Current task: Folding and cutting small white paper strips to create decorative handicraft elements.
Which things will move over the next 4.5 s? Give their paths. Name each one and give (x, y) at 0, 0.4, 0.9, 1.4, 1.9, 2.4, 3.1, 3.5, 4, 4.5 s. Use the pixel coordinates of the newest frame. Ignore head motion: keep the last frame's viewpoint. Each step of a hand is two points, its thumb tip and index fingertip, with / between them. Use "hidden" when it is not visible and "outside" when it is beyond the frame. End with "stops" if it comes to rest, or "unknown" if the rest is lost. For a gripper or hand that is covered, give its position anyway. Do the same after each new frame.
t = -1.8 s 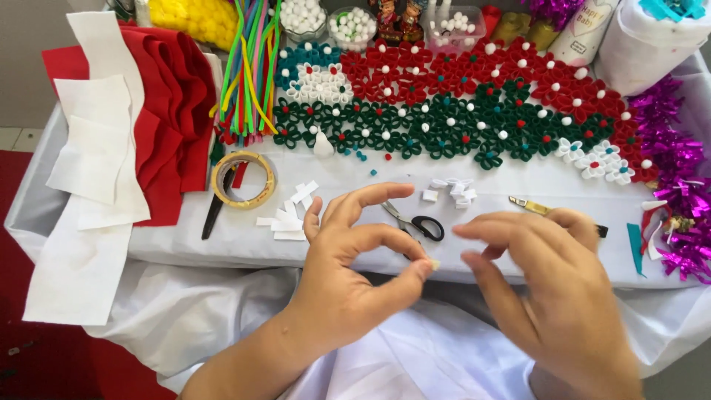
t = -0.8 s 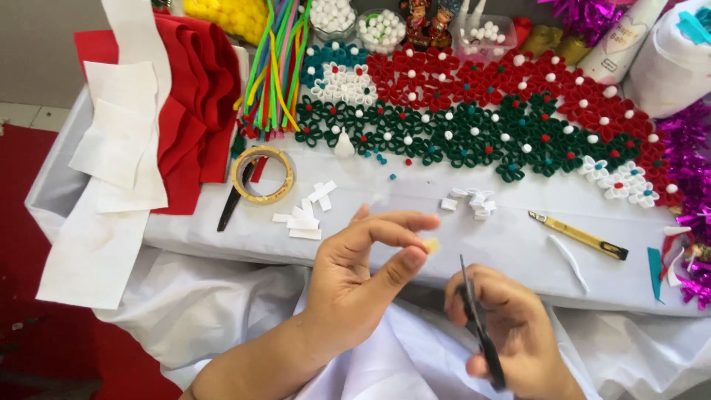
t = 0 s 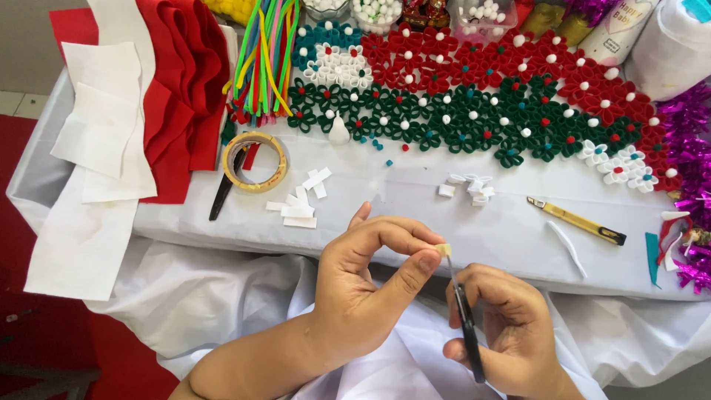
small black-handled scissors: (464, 313) (463, 312) (462, 310) (461, 308) (463, 310) (463, 316) (410, 219) stops
small white strip: (317, 179) (317, 179) (317, 179) (317, 179) (317, 179) (317, 179) (317, 179) (309, 177) (311, 184) (294, 195)
small piece of yellowish tape: (442, 249) (445, 249) (443, 248) (440, 249) (405, 218) (398, 191) hidden hidden hidden hidden
small piece of yellowish tape: hidden hidden hidden hidden (446, 248) (434, 220) hidden hidden hidden hidden
left hand: (434, 255)/(425, 264) (436, 255)/(426, 267) (433, 253)/(423, 265) (427, 254)/(419, 263) (377, 243)/(402, 226) (371, 232)/(397, 199) (319, 219)/(290, 177) (258, 196)/(240, 168) (263, 197)/(236, 168) (297, 194)/(241, 146)
right hand: (444, 348)/(470, 331) (435, 340)/(465, 325) (435, 336)/(471, 332) (433, 336)/(477, 329) (436, 334)/(477, 331) (469, 336)/(458, 330) (416, 238)/(422, 221) (317, 185)/(326, 175) (318, 178)/(322, 181) (308, 205)/(307, 199)

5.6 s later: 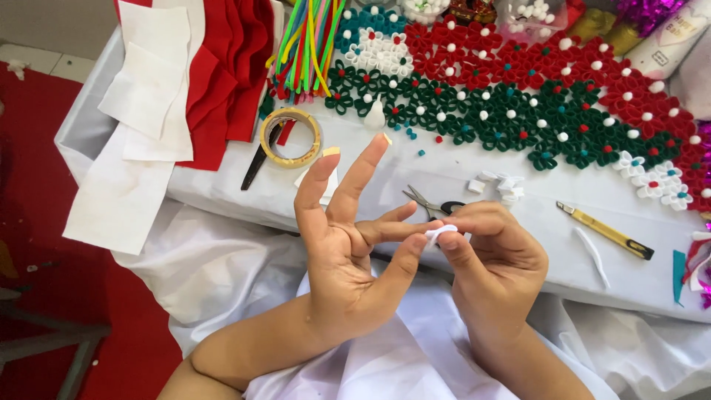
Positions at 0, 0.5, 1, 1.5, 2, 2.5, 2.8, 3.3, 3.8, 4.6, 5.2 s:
small black-handled scissors: (434, 208) (434, 208) (434, 208) (434, 208) (434, 208) (437, 214) (450, 236) (484, 315) (474, 309) (514, 325) (504, 324)
small white strip: (440, 232) (477, 292) (469, 298) (472, 298) (456, 283) (438, 281) (427, 307) (430, 319) (430, 297) (406, 330) (411, 335)
small piece of yellowish tape: (331, 151) (359, 182) (362, 183) (355, 188) (339, 178) (323, 163) (316, 173) (348, 187) (357, 197) (434, 213) (446, 225)
small piece of yellowish tape: (387, 139) (423, 163) (433, 174) (425, 166) (421, 200) (407, 201) (400, 213) (412, 236) (411, 237) hidden hidden
left hand: (427, 244)/(339, 162) (440, 269)/(363, 189) (441, 265)/(364, 186) (469, 317)/(372, 206) (449, 269)/(356, 191) (438, 271)/(341, 179) (437, 285)/(334, 188) (442, 297)/(363, 202) (439, 292)/(368, 211) (440, 317)/(425, 226) (437, 320)/(430, 233)
right hand: (444, 232)/(449, 232) (456, 272)/(464, 260) (467, 280)/(461, 260) (482, 265)/(483, 266) (474, 268)/(472, 253) (444, 236)/(457, 213) (450, 255)/(466, 237) (465, 362)/(492, 320) (452, 348)/(496, 321) (523, 367)/(569, 330) (515, 363)/(565, 326)

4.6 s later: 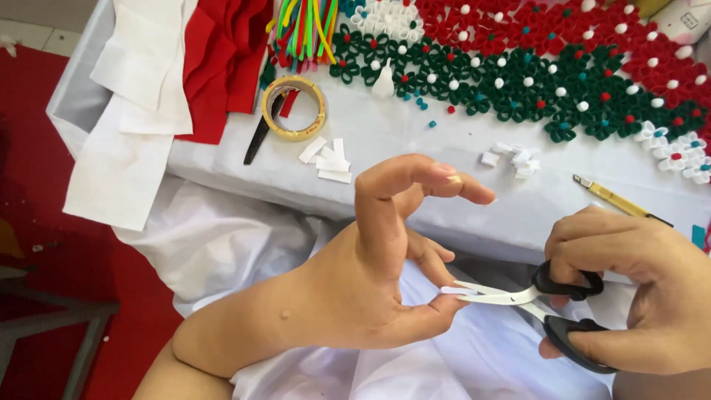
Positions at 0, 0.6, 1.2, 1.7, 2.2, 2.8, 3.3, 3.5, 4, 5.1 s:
small black-handled scissors: (531, 300) (521, 300) (535, 287) (646, 259) (493, 247) (487, 226) (494, 232) (501, 235) (518, 237) (565, 266)
small white strip: (458, 291) (454, 294) (455, 292) (456, 204) (448, 172) (460, 161) (476, 160) (482, 163) (494, 171) (481, 218)
small piece of yellowish tape: (453, 179) (465, 193) (457, 188) (357, 117) (386, 109) (389, 97) (400, 95) (406, 96) (404, 108) (374, 135)
small piece of yellowish tape: hidden hidden hidden (415, 154) (423, 154) (433, 155) (457, 138) (461, 142) (453, 157) (411, 199)
left hand: (457, 291)/(446, 192) (453, 295)/(449, 201) (461, 289)/(441, 197) (449, 230)/(368, 129) (441, 183)/(394, 116) (449, 172)/(402, 106) (467, 179)/(410, 107) (470, 181)/(416, 109) (477, 187)/(410, 121) (486, 225)/(390, 143)
right hand: (538, 343)/(588, 305) (529, 340)/(584, 302) (541, 317)/(581, 291) (591, 285)/(586, 241) (448, 250)/(499, 255) (469, 240)/(507, 261) (458, 234)/(502, 259) (456, 234)/(499, 259) (457, 255)/(500, 252) (520, 310)/(581, 283)

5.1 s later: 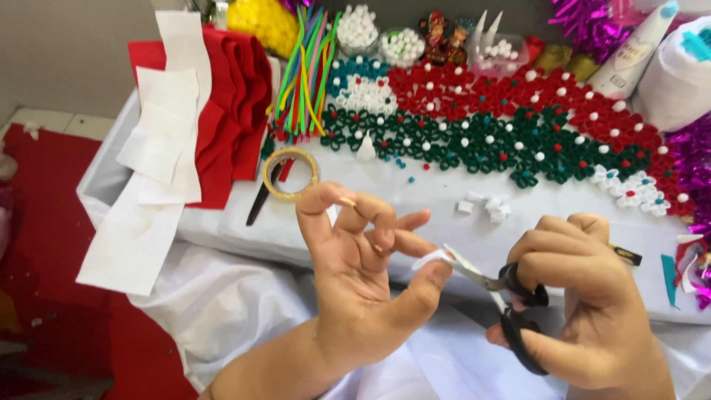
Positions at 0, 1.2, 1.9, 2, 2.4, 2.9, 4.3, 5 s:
small black-handled scissors: (500, 292) (538, 283) (553, 335) (548, 335) (537, 330) (456, 261) (452, 299) (460, 296)
small white strip: (432, 259) (435, 253) (455, 312) (457, 314) (454, 315) (448, 286) (423, 241) (435, 242)
small piece of yellowish tape: (347, 201) (362, 201) (442, 247) (449, 248) (448, 246) (395, 180) (392, 184) (401, 192)
small piece of yellowish tape: (379, 248) (386, 244) (446, 287) (450, 289) (450, 290) (455, 230) hidden (414, 243)
left hand: (440, 264)/(358, 207) (441, 264)/(371, 208) (458, 317)/(425, 246) (456, 319)/(432, 245) (464, 318)/(435, 244) (452, 296)/(400, 195) (417, 248)/(397, 188) (433, 252)/(410, 198)
right hand: (488, 339)/(537, 310) (517, 325)/(569, 298) (579, 377)/(624, 339) (579, 375)/(618, 337) (561, 359)/(611, 336) (465, 282)/(490, 278) (453, 314)/(481, 318) (463, 310)/(486, 324)

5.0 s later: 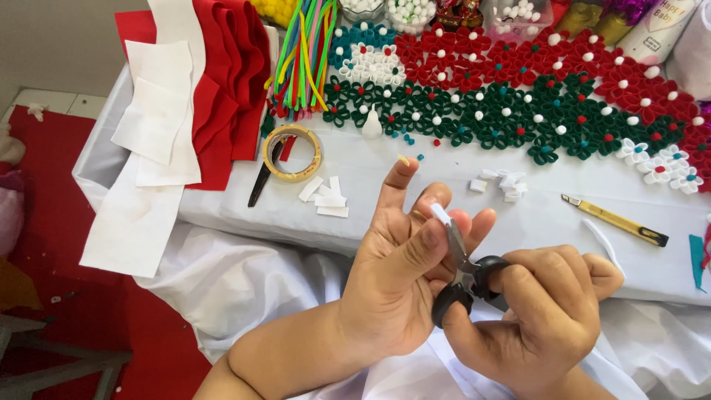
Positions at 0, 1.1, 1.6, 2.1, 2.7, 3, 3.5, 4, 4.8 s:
small black-handled scissors: (467, 272) (456, 222) stops
small white strip: (441, 214) (449, 245) (468, 281) (464, 267) (474, 270) (472, 268) (472, 271) (464, 287) (456, 294)
small piece of yellowish tape: (403, 160) (370, 199) (442, 187) (418, 172) (417, 191) (415, 209) (406, 216) (436, 166) (438, 218)
small piece of yellowish tape: (418, 216) hidden (497, 240) (507, 277) (502, 278) (499, 279) (495, 280) (490, 298) (476, 301)
left hand: (438, 225)/(414, 168) (457, 258)/(374, 199) (477, 286)/(437, 193) (476, 271)/(416, 179) (483, 279)/(415, 194) (478, 277)/(408, 209) (476, 281)/(408, 214) (473, 297)/(433, 172) (474, 299)/(432, 218)
right hand: (470, 287)/(495, 302) (468, 220)/(478, 207) (514, 255)/(512, 244) (515, 272)/(518, 274) (494, 274)/(501, 278) (493, 265)/(508, 261) (493, 272)/(501, 275) (490, 285)/(500, 292) (489, 299)/(485, 294)

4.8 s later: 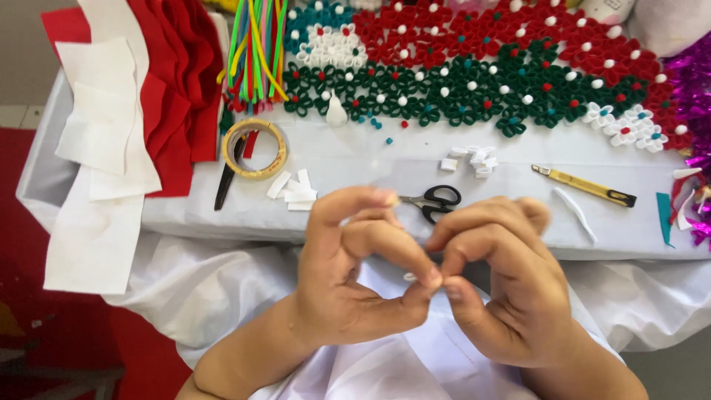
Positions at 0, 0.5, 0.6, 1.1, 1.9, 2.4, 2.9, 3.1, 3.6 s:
small white strip: (418, 278) (445, 311) (463, 320) (431, 318) (427, 321) (438, 328) (471, 252) (481, 162) (473, 147)
small piece of yellowish tape: (394, 201) (430, 383) outside (373, 388) outside (360, 389) (414, 267) (383, 189) (405, 177)
small piece of yellowish tape: (440, 282) hidden hidden hidden hidden (447, 326) hidden hidden hidden
left hand: (439, 280)/(386, 203) (427, 359)/(428, 362) (427, 379)/(436, 381) (420, 323)/(357, 368) (389, 348)/(359, 387) (403, 330)/(345, 370) (436, 319)/(404, 260) (418, 262)/(381, 197) (394, 231)/(403, 183)
right hand: (450, 280)/(449, 274) (430, 318)/(449, 299) (414, 314)/(420, 295) (467, 316)/(465, 323) (455, 305)/(450, 312) (466, 329)/(481, 305) (491, 236)/(493, 249) (491, 164)/(497, 164) (465, 160)/(474, 162)

